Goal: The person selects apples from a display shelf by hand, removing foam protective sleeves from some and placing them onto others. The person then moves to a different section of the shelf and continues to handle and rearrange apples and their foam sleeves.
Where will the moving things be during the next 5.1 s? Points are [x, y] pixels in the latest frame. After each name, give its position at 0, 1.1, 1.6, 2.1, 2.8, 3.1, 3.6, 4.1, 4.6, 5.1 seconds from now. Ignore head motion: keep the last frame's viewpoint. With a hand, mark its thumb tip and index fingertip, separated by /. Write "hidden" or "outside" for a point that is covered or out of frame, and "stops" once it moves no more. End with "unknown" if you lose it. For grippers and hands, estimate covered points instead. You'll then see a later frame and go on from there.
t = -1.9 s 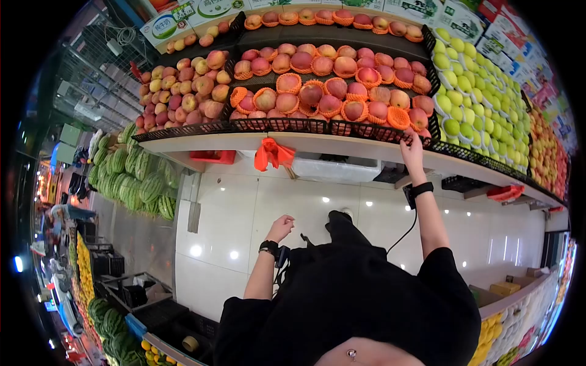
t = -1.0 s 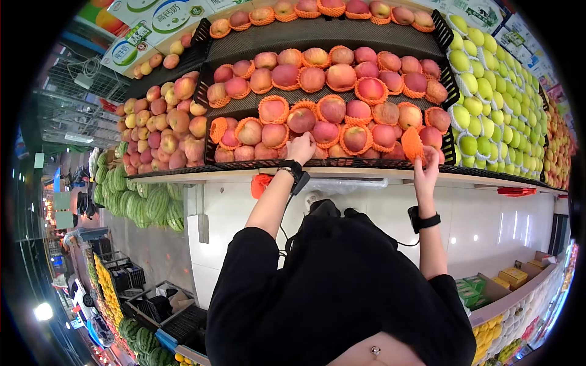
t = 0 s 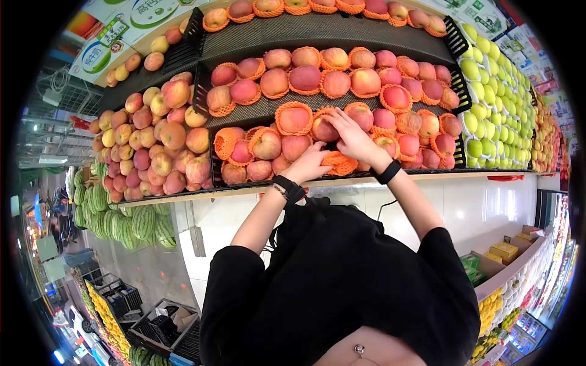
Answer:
orange foam net sleeve: [340, 164] [309, 170] [301, 183] [304, 186] [410, 192] [416, 192] [414, 194] [419, 205] [426, 214] [449, 213]
dark red apple: [324, 128] [322, 137] [321, 146] [324, 145] stops
red apple in orange foam sleeve: [294, 119] [294, 119] [294, 119] [294, 119] [294, 119] [298, 116] [310, 106] [331, 117] stops
left hand: [332, 168]/[335, 153] [305, 174]/[301, 159] [295, 182]/[294, 170] [300, 184]/[303, 175] [402, 192]/[409, 167] [323, 122]/[299, 92] [326, 115]/[313, 94] [345, 128]/[335, 105] [348, 131]/[330, 104] [447, 232]/[461, 212]
right hand: [342, 139]/[328, 118] [328, 153]/[312, 121] [327, 159]/[319, 135] [325, 177]/[327, 139] [414, 184]/[406, 176] [421, 182]/[410, 173] [420, 185]/[411, 178] [422, 196]/[414, 191] [428, 204]/[421, 198] [446, 201]/[437, 194]

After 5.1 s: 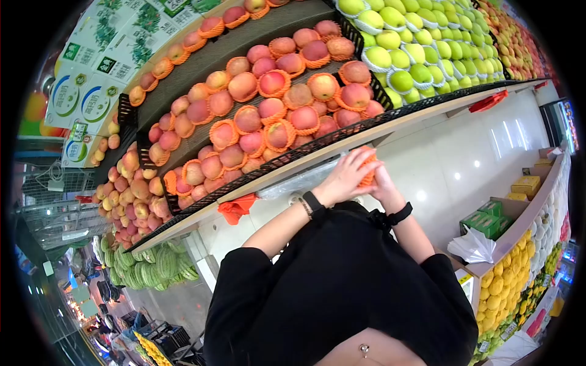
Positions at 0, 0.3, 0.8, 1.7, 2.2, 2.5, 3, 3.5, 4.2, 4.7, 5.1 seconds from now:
orange foam net sleeve: [368, 168] [364, 183] [369, 209] [378, 181] hidden hidden hidden hidden hidden hidden hidden
red apple in orange foam sleeve: [354, 96] [354, 96] [354, 96] [354, 96] [354, 96] [354, 96] [350, 95] [355, 95] [330, 107] stops
left hand: [373, 191]/[380, 161] [373, 187]/[369, 174] [377, 221]/[373, 195] [315, 261]/[308, 258] [350, 203]/[348, 200] [350, 191]/[348, 189] [362, 147]/[362, 143] [321, 150]/[322, 147] [305, 140]/[308, 137] [306, 145]/[309, 141] [310, 156]/[312, 152]
right hand: [371, 155]/[356, 152] [371, 178]/[362, 187] [369, 207]/[357, 208] [381, 171]/[376, 170] [367, 134]/[363, 136] [372, 158]/[372, 163] [345, 105]/[356, 78] [347, 105]/[358, 81] [321, 117]/[329, 93] [323, 115]/[329, 91] [362, 86]/[345, 58]

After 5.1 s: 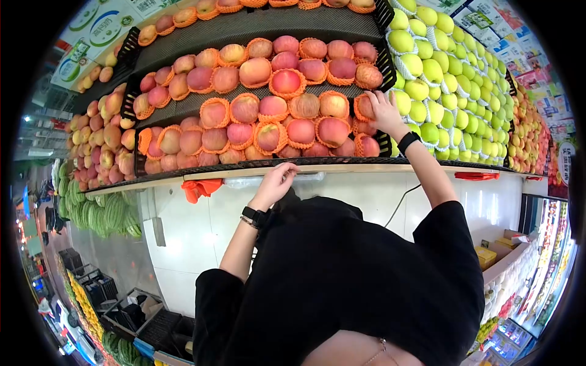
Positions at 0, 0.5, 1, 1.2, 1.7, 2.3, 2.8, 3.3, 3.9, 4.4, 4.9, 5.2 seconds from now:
striped red apple in orange foam sleeve: [365, 107] [366, 105] [350, 96] [256, 108] [184, 117] stops
orange foam net sleeve: [145, 141] [145, 141] [145, 141] [145, 141] [140, 139] [176, 169] [299, 187] [376, 216] hidden hidden hidden hidden
left hand: [293, 173]/[297, 170] [302, 195]/[305, 190] [224, 173]/[227, 169] [168, 161]/[169, 155] [141, 148]/[138, 149] [175, 168]/[182, 169] [289, 170]/[291, 154] [320, 186]/[339, 165] [316, 184]/[327, 176] [315, 185]/[330, 175] [218, 174]/[223, 169] [165, 160]/[152, 147]
right hand: [372, 122]/[369, 90] [368, 116]/[366, 93] [344, 110]/[355, 84] [252, 127]/[254, 92] [186, 127]/[179, 105] [171, 163]/[159, 135] [303, 193]/[292, 175] [384, 212]/[378, 210] [363, 171]/[354, 165] [353, 228]/[349, 230] [299, 184]/[300, 185] [271, 184]/[271, 184]

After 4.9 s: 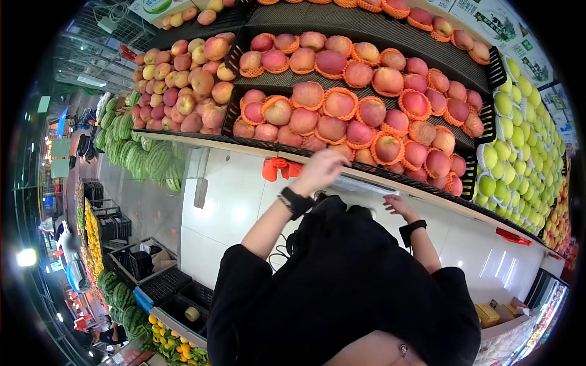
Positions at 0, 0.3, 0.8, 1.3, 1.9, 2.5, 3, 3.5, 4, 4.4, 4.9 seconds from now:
yellow-red apple in orange foam sleeve: [277, 111] [277, 111] [278, 106] [277, 112] [268, 101] [210, 145] [223, 129] [224, 142] [263, 107] [275, 111] [222, 114]
pink apple in orange foam sleeve: [254, 112] [254, 112] [254, 112] [254, 112] [254, 112] [254, 112] [257, 110] [254, 101] [278, 63] [310, 78] [269, 78]
left hand: [339, 166]/[345, 164] [271, 128]/[261, 110] [286, 121]/[283, 94] [276, 124]/[288, 102] [271, 110]/[270, 84] [197, 148]/[202, 128] [209, 130]/[217, 115] [209, 143]/[218, 129] [258, 99]/[263, 90] [279, 102]/[286, 105] [198, 108]/[217, 99]
right hand: [385, 197]/[383, 198] [361, 189]/[359, 189] [365, 206]/[364, 207] [363, 201]/[362, 202] [329, 175]/[327, 173] [278, 119]/[277, 111] [268, 120]/[264, 97] [251, 110]/[262, 91] [281, 61]/[285, 62] [312, 75]/[320, 76] [266, 87]/[283, 71]

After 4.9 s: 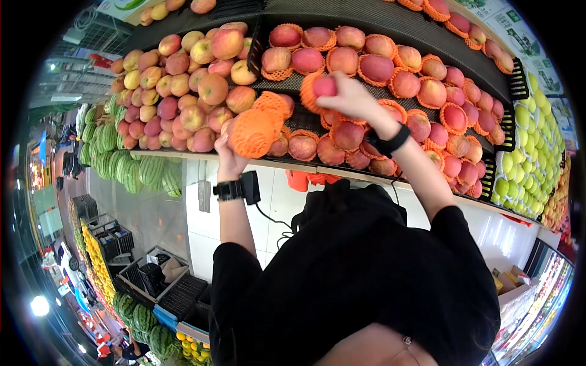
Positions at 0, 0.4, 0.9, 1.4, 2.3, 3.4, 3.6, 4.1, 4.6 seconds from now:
yellow-red apple in orange foam sleeve: [252, 134] [244, 182] [328, 203] [363, 172] [324, 125] [324, 126] [316, 122] hidden hidden
pink apple in orange foam sleeve: [319, 91] [298, 115] [306, 116] [306, 116] hidden hidden hidden hidden hidden
orange foam net sleeve: [270, 106] [252, 153] [353, 191] [430, 194] [439, 208] [454, 223] [452, 231] [436, 218] hidden
left hand: [221, 129]/[241, 113] [218, 191]/[230, 167] [311, 196]/[335, 177] [340, 158]/[357, 149] [328, 144]/[332, 112] [328, 143]/[327, 108] [322, 134]/[312, 96] [449, 189]/[459, 176] [451, 188]/[456, 174]
right hand: [317, 103]/[332, 81] [302, 117]/[300, 107] [352, 217]/[329, 169] [431, 193]/[428, 180] [440, 207]/[439, 197] [457, 222]/[455, 213] [458, 230]/[454, 221] [440, 217]/[438, 214] [443, 180]/[441, 176]

